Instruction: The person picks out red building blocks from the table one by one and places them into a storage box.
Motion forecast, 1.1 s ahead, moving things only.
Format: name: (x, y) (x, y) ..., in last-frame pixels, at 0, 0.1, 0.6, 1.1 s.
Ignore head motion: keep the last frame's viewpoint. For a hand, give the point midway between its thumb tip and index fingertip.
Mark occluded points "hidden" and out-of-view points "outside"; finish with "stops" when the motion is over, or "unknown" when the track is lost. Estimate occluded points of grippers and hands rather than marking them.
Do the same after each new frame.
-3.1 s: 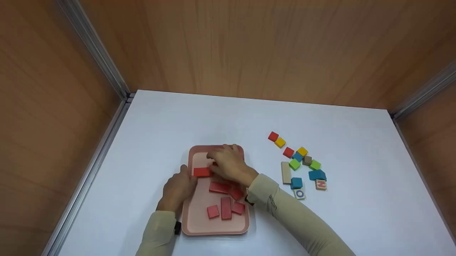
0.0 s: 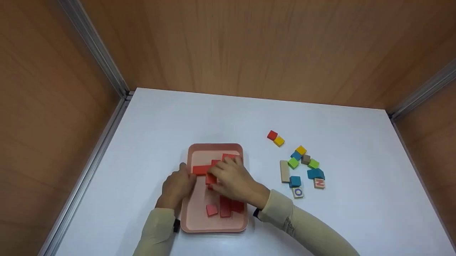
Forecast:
small red cube: (210, 178) (207, 183) (202, 195) (203, 198)
right hand: (205, 180) (202, 183) (198, 196) (200, 198)

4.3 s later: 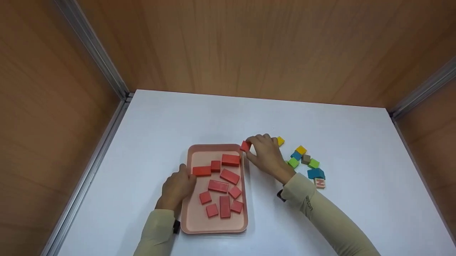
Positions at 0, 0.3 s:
small red cube: (245, 146) (236, 161)
right hand: (243, 147) (227, 160)

